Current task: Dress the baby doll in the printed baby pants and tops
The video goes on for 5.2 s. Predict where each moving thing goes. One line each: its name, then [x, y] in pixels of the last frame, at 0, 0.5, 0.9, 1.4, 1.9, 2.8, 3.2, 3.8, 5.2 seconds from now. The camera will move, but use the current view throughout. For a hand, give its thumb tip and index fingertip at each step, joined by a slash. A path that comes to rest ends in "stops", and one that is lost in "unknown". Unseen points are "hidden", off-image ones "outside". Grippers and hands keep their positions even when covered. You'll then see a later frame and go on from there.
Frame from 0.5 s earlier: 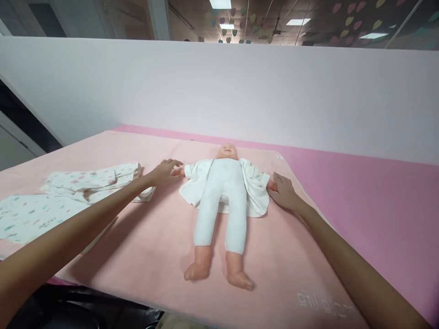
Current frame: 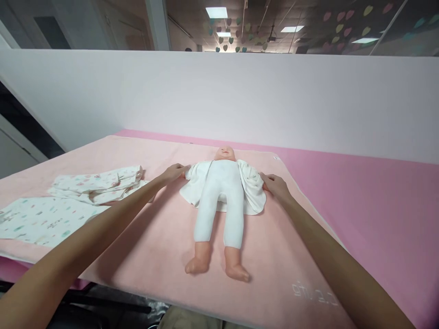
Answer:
white printed open-front baby top: [251, 189] [253, 189] [250, 189] [251, 183] [232, 185] [234, 189] [240, 187] [243, 186] [254, 191]
left hand: [193, 166]/[186, 172] [189, 165]/[182, 168] [187, 186]/[178, 188] [198, 164]/[195, 171] [199, 201]/[198, 192] [215, 164]/[207, 174] [215, 155]/[211, 160] [205, 155]/[201, 158] [195, 173]/[195, 170]
right hand: [260, 173]/[263, 180] [269, 172]/[271, 177] [258, 197]/[265, 196] [260, 175]/[262, 177] [245, 207]/[246, 199] [234, 167]/[241, 178] [233, 160]/[237, 168] [248, 159]/[250, 159] [270, 206]/[282, 213]

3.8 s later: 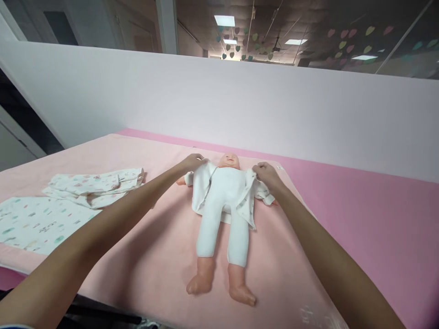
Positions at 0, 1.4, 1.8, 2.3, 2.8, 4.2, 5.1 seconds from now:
white printed open-front baby top: [247, 196] [259, 203] [259, 202] [259, 204] [260, 205] stops
left hand: [210, 161]/[205, 164] [200, 181]/[199, 176] [260, 180]/[260, 178] [260, 181]/[258, 182] [265, 182]/[264, 181] [273, 175]/[271, 176] [257, 170]/[260, 171]
right hand: [254, 168]/[255, 169] [276, 220]/[287, 228] [263, 219]/[268, 220] [277, 220]/[287, 224] [280, 222]/[290, 224] [291, 215]/[303, 220] [286, 217]/[290, 214]

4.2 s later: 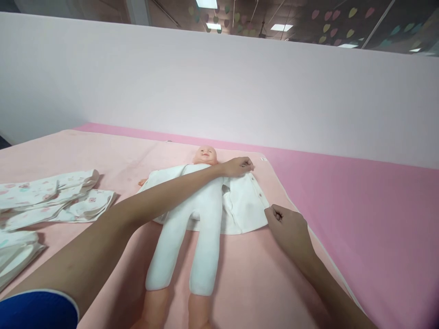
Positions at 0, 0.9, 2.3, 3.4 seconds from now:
white printed open-front baby top: [243, 203] [242, 203] [241, 200] [236, 191]
left hand: [253, 168]/[251, 169] [237, 163]/[240, 164] [229, 164]/[236, 166] [174, 202]/[179, 194]
right hand: [271, 214]/[285, 220] [267, 216]/[271, 213] [246, 220]/[243, 219] [225, 207]/[220, 198]

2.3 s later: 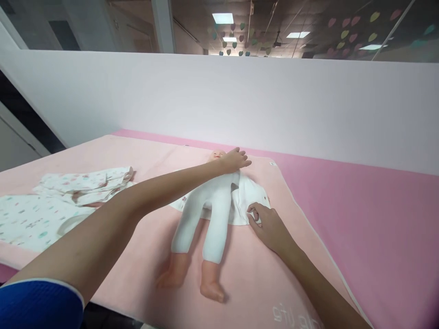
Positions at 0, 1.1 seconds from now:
white printed open-front baby top: [247, 196] [243, 188]
left hand: [238, 166]/[244, 168] [191, 195]/[195, 189]
right hand: [251, 214]/[249, 213] [233, 202]/[229, 195]

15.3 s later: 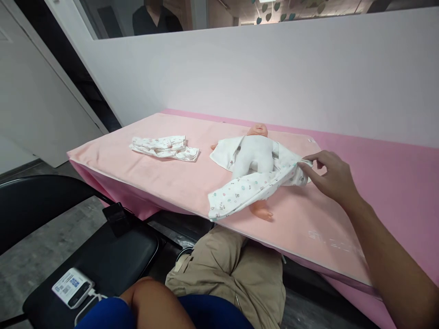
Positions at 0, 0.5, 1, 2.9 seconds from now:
right hand: [301, 164]/[303, 164] [290, 175]/[293, 175] [290, 176]/[293, 178] [221, 218]/[218, 207]

